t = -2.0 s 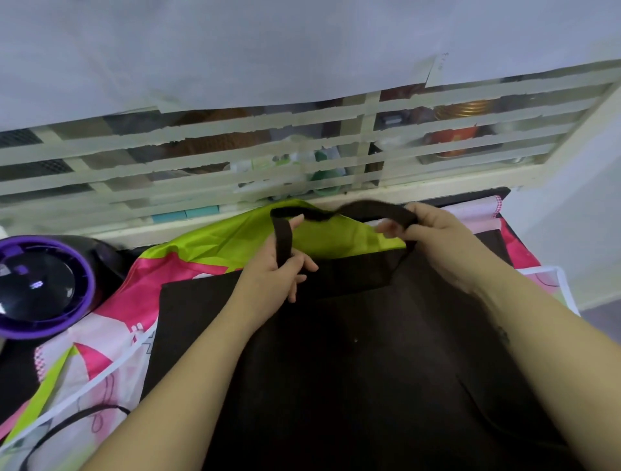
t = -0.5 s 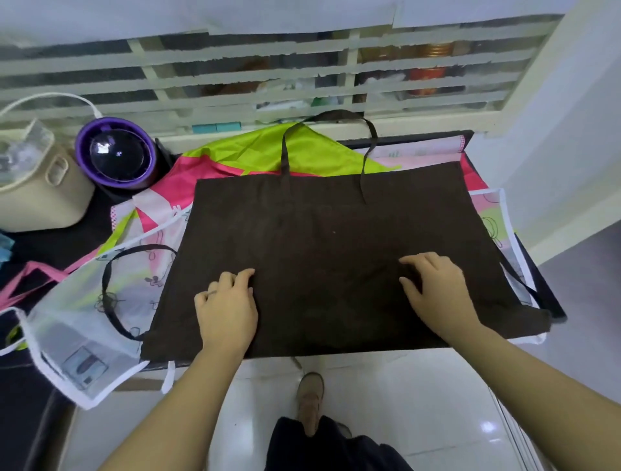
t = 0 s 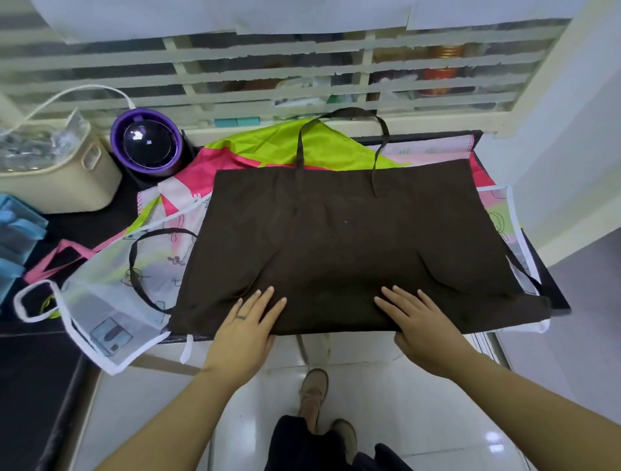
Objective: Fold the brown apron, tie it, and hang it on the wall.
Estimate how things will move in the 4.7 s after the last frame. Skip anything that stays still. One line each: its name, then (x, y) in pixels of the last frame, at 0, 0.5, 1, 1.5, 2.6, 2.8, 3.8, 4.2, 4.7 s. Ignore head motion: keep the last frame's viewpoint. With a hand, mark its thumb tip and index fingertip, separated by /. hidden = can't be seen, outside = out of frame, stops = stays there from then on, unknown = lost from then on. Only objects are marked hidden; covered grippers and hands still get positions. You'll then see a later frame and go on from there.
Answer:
brown apron: (344, 248) (346, 236) (344, 274) (344, 262) (338, 257) (322, 254) (331, 258) (321, 257) (320, 245)
left hand: (266, 350)/(275, 306) (257, 280)/(260, 289) (258, 252)/(247, 254) (265, 226)/(260, 234) (259, 210)/(253, 213) (236, 205)/(231, 207) (328, 245)/(324, 230) (330, 243)/(327, 227) (298, 274)/(304, 252)
right hand: (394, 335)/(380, 300) (428, 301)/(406, 292) (437, 260)/(432, 264) (393, 224)/(397, 228) (371, 220)/(390, 212) (357, 211)/(378, 214) (439, 211)/(437, 206) (390, 244)/(404, 228) (346, 307)/(328, 268)

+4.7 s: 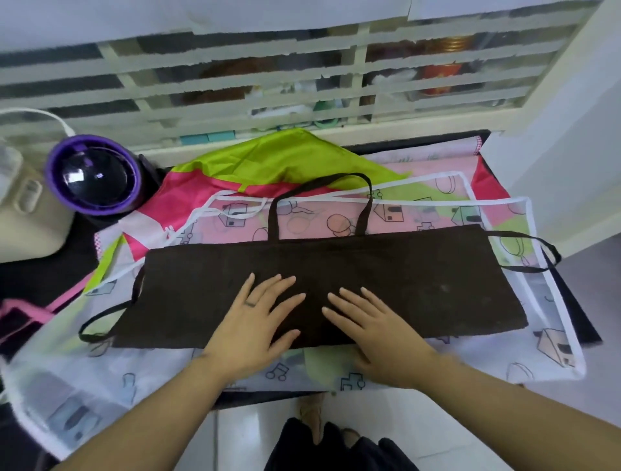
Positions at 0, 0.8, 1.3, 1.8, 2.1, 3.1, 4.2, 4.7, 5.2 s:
brown apron: (318, 286) (343, 302) (343, 294) (348, 289) (355, 289) (315, 295) (313, 295) (313, 294) (335, 294)
left hand: (295, 328)/(300, 296) (220, 322)/(210, 338) (186, 274)/(183, 284) (225, 279)/(222, 258) (282, 271)/(273, 263) (305, 309)/(301, 285) (232, 339)/(252, 300) (196, 306)/(224, 285) (219, 317)/(237, 303)
right hand: (354, 360)/(328, 313) (407, 300)/(404, 308) (382, 280)/(391, 274) (384, 265)/(391, 255) (391, 274)/(395, 262) (396, 259)/(414, 268) (354, 336)/(328, 311) (352, 317)/(336, 302) (375, 298)/(363, 294)

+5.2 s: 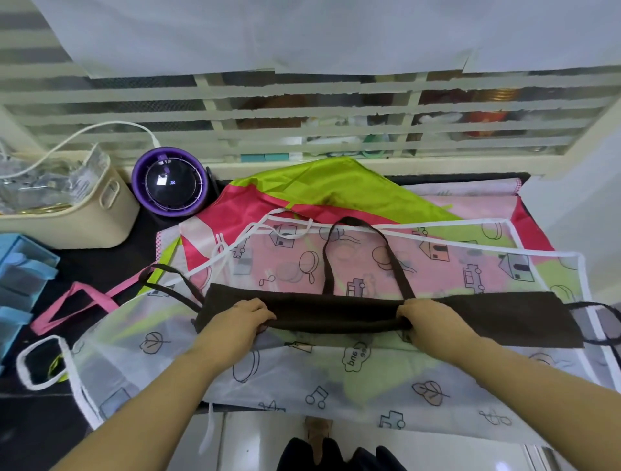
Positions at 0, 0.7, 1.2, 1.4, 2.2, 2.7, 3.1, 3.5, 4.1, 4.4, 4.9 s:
brown apron: (371, 314) (376, 315) (371, 315) (372, 316) (366, 315) (372, 306) (479, 184) outside hidden hidden hidden
left hand: (260, 322)/(277, 311) (239, 285)/(234, 289) (375, 341)/(381, 302) (378, 339)/(383, 299) (349, 342)/(365, 310) (364, 315)/(375, 299) (469, 163)/(464, 181) unknown
right hand: (409, 322)/(397, 317) (416, 306)/(425, 314) (400, 307)/(414, 314) (436, 308)/(463, 322) (516, 318)/(518, 318) (425, 323)/(408, 306) (536, 183)/(521, 198) outside unknown

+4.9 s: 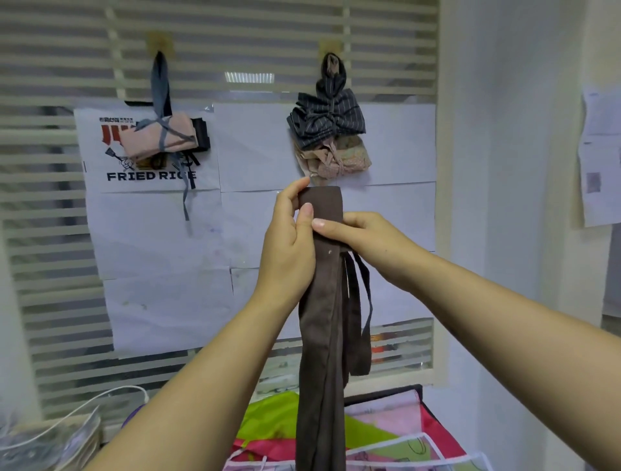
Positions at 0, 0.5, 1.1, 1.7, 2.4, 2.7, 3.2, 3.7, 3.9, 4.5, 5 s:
brown apron: (323, 316) (354, 307) (344, 310) (339, 321) (296, 292) (303, 287) (306, 295) (318, 297) (331, 292) (336, 297) (304, 317)
left hand: (307, 203)/(313, 177) (332, 213)/(310, 185) (344, 276)/(362, 290) (339, 304)/(326, 272) (286, 274)/(292, 231) (290, 268)/(303, 230) (295, 268)/(322, 238) (309, 269)/(319, 235) (324, 279)/(314, 247) (340, 303)/(328, 288) (311, 313)/(319, 311)
right hand: (313, 222)/(304, 230) (333, 203)/(323, 209) (339, 209)/(331, 224) (325, 247)/(324, 245) (322, 261)/(321, 296) (321, 286)/(301, 243) (315, 289)/(306, 254) (324, 273)/(324, 280) (337, 275)/(335, 282) (326, 270)/(322, 283) (329, 323)/(331, 328)

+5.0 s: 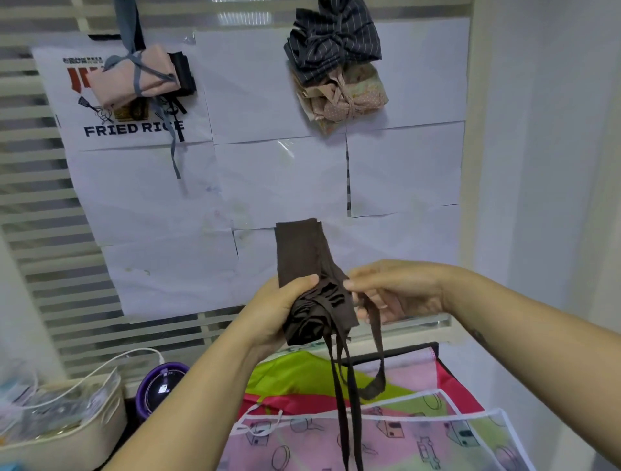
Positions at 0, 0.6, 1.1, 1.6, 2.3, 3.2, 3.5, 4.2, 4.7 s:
brown apron: (310, 282) (300, 312) (295, 305) (274, 295) (317, 305) (334, 325) (359, 340) (355, 331) (352, 328)
left hand: (318, 277)/(328, 275) (305, 312)/(319, 316) (301, 298)/(312, 305) (286, 289)/(290, 289) (321, 314)/(338, 327) (331, 341)/(326, 299) (343, 347)/(345, 321) (335, 347)/(347, 295) (335, 334)/(345, 286)
right hand: (339, 289)/(341, 293) (393, 271)/(397, 260) (323, 325)/(331, 336) (330, 326)/(332, 346) (328, 304)/(331, 300) (370, 294)/(384, 310) (330, 305)/(335, 320) (360, 279)/(368, 296) (346, 302)/(346, 321)

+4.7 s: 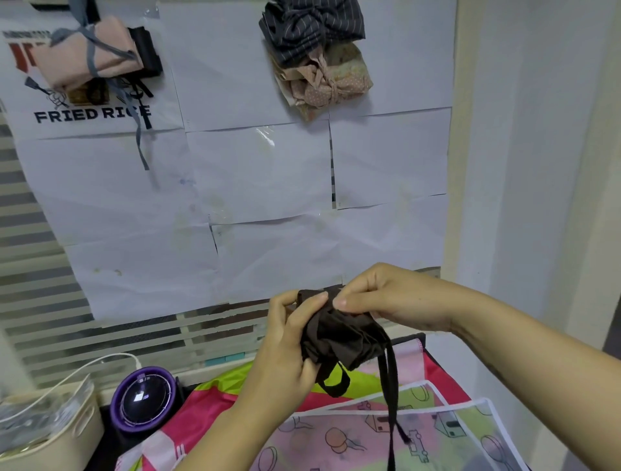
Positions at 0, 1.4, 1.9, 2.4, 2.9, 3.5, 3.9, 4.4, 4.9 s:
brown apron: (337, 332) (307, 310) (316, 316) (331, 290) (352, 277) (371, 305) (366, 301) (353, 293) (358, 293)
left hand: (318, 338)/(328, 286) (312, 295)/(307, 274) (319, 304)/(327, 285) (342, 280)/(331, 257) (296, 251)/(311, 244) (287, 317)/(298, 342) (300, 369)/(315, 361) (326, 287)/(328, 289) (330, 302)/(332, 305)
right hand: (330, 303)/(330, 324) (346, 264)/(370, 284) (314, 304)/(296, 288) (325, 298)/(316, 285) (342, 283)/(335, 265) (362, 305)/(351, 298) (359, 302)/(348, 292) (343, 294)/(340, 279) (350, 290)/(339, 279)

